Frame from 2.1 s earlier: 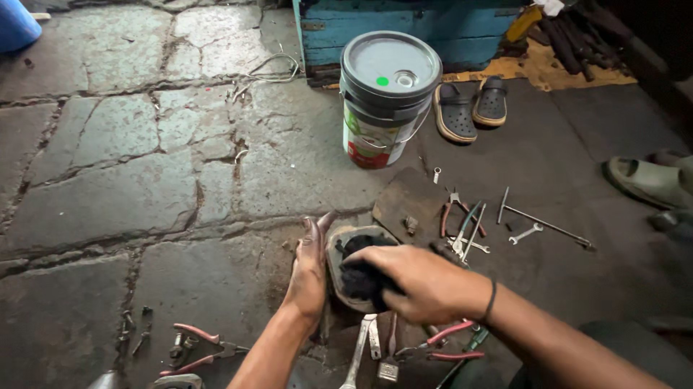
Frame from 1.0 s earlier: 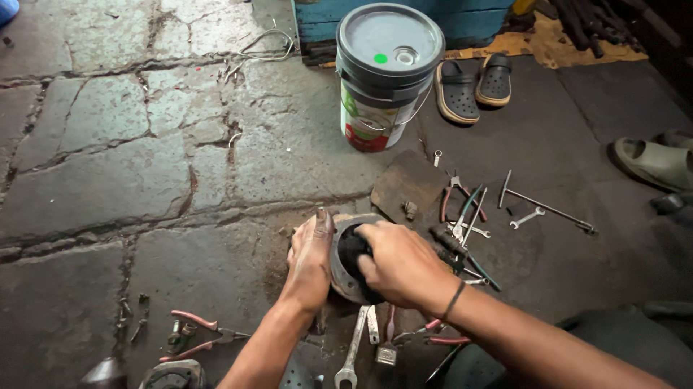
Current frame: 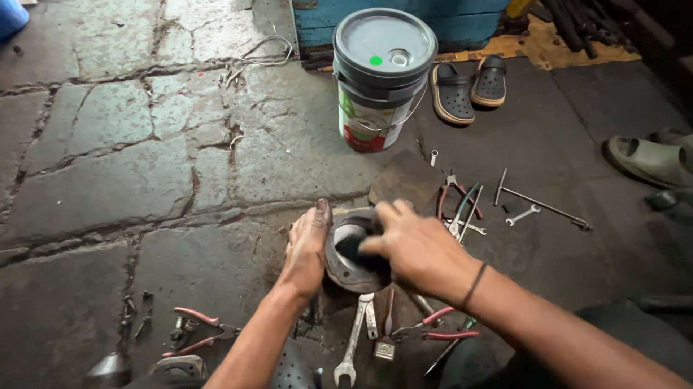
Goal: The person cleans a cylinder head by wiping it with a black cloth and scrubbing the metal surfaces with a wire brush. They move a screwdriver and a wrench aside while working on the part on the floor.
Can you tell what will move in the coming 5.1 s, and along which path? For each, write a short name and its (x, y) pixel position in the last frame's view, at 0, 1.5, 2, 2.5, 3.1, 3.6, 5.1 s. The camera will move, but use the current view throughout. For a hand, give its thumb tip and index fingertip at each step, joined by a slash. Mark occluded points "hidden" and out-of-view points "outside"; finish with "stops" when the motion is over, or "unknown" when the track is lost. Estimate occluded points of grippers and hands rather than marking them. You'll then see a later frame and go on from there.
black cloth: (353, 246) (350, 240) (349, 241) (368, 249) (403, 195) (357, 239) (411, 185)
left hand: (319, 207)/(330, 208) (330, 214)/(334, 216) (329, 210)/(335, 212) (362, 272)/(320, 203) (357, 279)/(318, 209) (358, 296)/(315, 206) (358, 293)/(316, 207)
right hand: (393, 260)/(360, 250) (380, 285)/(349, 250) (380, 281)/(343, 253) (381, 272)/(388, 251) (411, 194)/(405, 186) (373, 255)/(373, 245) (418, 193)/(410, 176)

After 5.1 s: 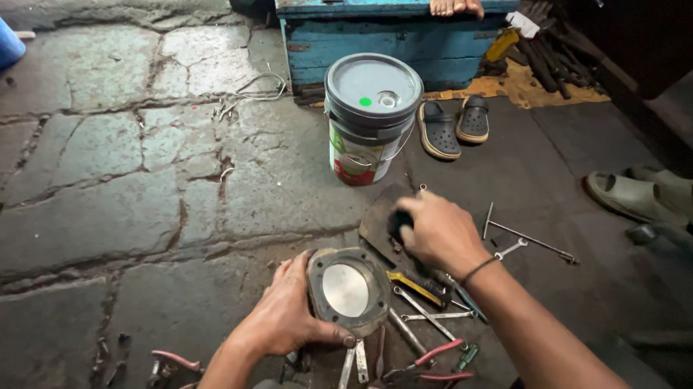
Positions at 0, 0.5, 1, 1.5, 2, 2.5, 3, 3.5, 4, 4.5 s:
black cloth: (400, 224) (372, 275) (401, 265) (213, 210) (224, 228) (291, 268) (307, 256) (312, 259) stops
flat metal scraper blade: hidden hidden hidden (458, 281) (426, 246) (386, 252) (373, 300) (381, 302) (375, 291) (374, 297)
left hand: (348, 339)/(305, 246) (352, 340)/(308, 244) (388, 292)/(371, 211) (209, 215)/(221, 209) (229, 233)/(221, 222) (290, 265)/(289, 252) (332, 259)/(296, 246) (331, 262)/(303, 249) stops
right hand: (407, 231)/(399, 215) (377, 284)/(393, 259) (417, 244)/(387, 225) (450, 243)/(439, 251) (420, 255)/(399, 239) (410, 256)/(414, 248) (404, 325)/(389, 298) (404, 344)/(388, 301) (391, 329)/(383, 294) (386, 344)/(381, 301)

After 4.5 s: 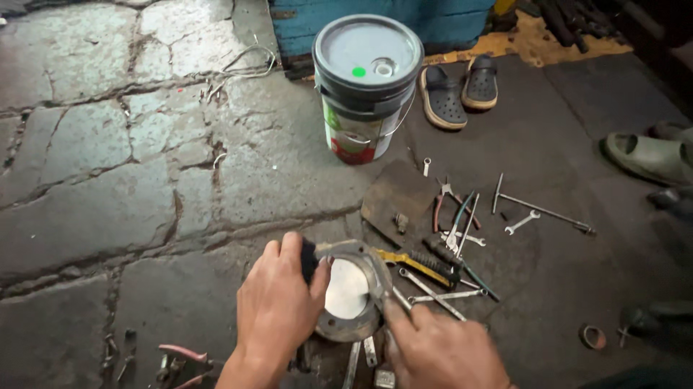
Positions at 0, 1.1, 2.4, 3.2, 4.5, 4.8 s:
black cloth: (307, 258) (308, 259) (307, 255) (356, 244) (347, 253) (363, 268)
metal cylinder assembly with pulley: (346, 290) (347, 292) (345, 292) (369, 300) stops
flat metal scraper blade: (376, 294) (371, 275) (379, 277) (438, 218) (431, 224) (428, 228)
left hand: (325, 262)/(298, 250) (328, 263)/(299, 248) (326, 260)/(297, 252) (399, 290)/(389, 254) (399, 305)/(366, 283) (385, 312)/(364, 305)
right hand: (391, 345)/(384, 299) (383, 317)/(378, 278) (394, 302)/(385, 268) (464, 235)/(461, 219) (454, 241)/(453, 222) (452, 244)/(451, 226)

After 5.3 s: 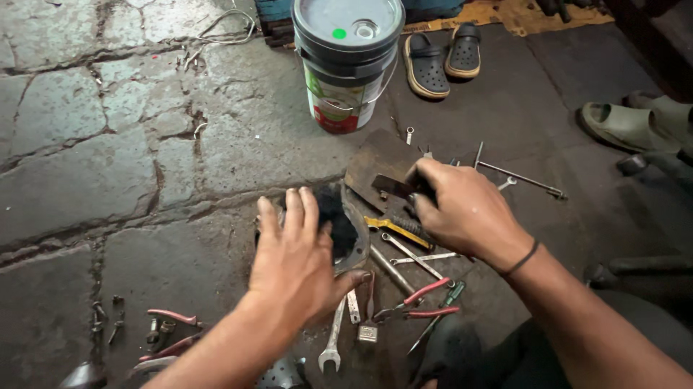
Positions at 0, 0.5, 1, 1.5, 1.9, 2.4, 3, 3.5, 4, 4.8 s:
black cloth: (329, 221) (288, 187) (350, 222) (329, 213) (346, 209) (373, 193) (330, 240) (333, 224) (333, 252) (328, 210)
metal cylinder assembly with pulley: (338, 238) (338, 238) (338, 238) (310, 242) (310, 235) (317, 239) stops
flat metal scraper blade: (393, 187) (416, 161) (367, 209) (317, 258) (320, 241) (387, 142) (319, 247) (336, 194) (317, 250) (322, 251)
left hand: (362, 275)/(321, 216) (268, 152)/(266, 177) (290, 187)/(328, 200) (315, 292)/(274, 193) (307, 288)/(277, 189) (309, 297)/(271, 190) (305, 296)/(276, 192) (311, 295)/(273, 188) (307, 298)/(277, 191) (306, 300)/(275, 191)
right hand: (416, 200)/(417, 185) (435, 186)/(435, 167) (363, 218)/(362, 194) (340, 270)/(305, 244) (340, 251)/(333, 231) (389, 172)/(370, 161) (355, 264)/(333, 229) (344, 216)/(345, 190) (339, 259)/(308, 248) (357, 263)/(348, 246)

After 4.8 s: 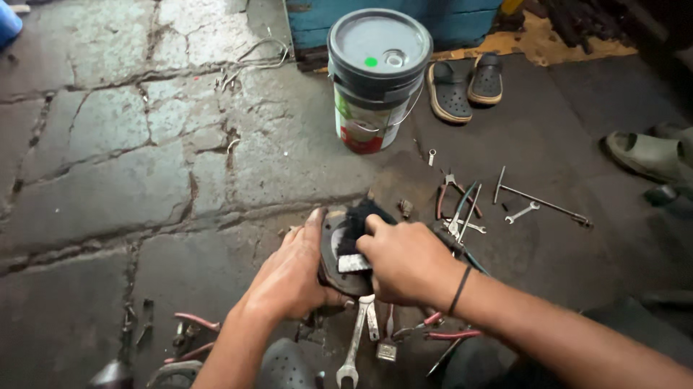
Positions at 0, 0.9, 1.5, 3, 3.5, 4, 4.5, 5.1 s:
black cloth: (360, 224) (257, 237) (229, 235) (312, 258) (277, 234) (270, 240) (386, 199) (449, 188)
flat metal scraper blade: (353, 263) (386, 162) (404, 184) (349, 257) (472, 141) (388, 238) hidden hidden
left hand: (340, 308)/(311, 205) (235, 209)/(234, 201) (236, 211)/(230, 211) (319, 280)/(308, 241) (275, 243)/(270, 207) (279, 211)/(267, 233) (235, 191)/(282, 193) (327, 272)/(304, 204)
right hand: (387, 274)/(378, 258) (384, 174)/(363, 179) (411, 195)/(398, 176) (362, 254)/(351, 248) (479, 128)/(482, 123) (387, 239)/(389, 209) (399, 185)/(396, 172) (459, 180)/(446, 162)

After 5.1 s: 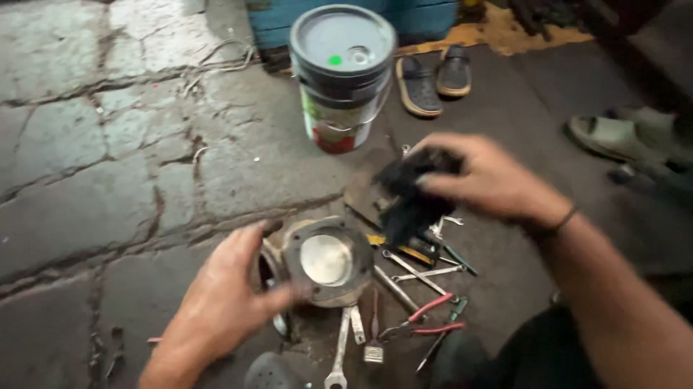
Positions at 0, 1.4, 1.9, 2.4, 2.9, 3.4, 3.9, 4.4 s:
black cloth: (415, 194) (522, 314) stops
yellow wire brush: (403, 247) (391, 244) (444, 225) (495, 281) (465, 299) (439, 305) (420, 367) (372, 369)
left hand: (296, 289)/(270, 220) (324, 303)/(298, 224) (308, 279)/(269, 193) (478, 301)/(458, 252) (507, 325)/(461, 278) (479, 339)/(446, 289) (436, 378)/(407, 332) (391, 386)/(373, 339)
right hand: (423, 186)/(410, 168) (438, 256)/(441, 247) (475, 210)/(475, 222) (596, 241)/(575, 240) (513, 229)/(494, 236) (545, 189)/(526, 199) (582, 136)/(597, 126) (483, 346)/(480, 350)

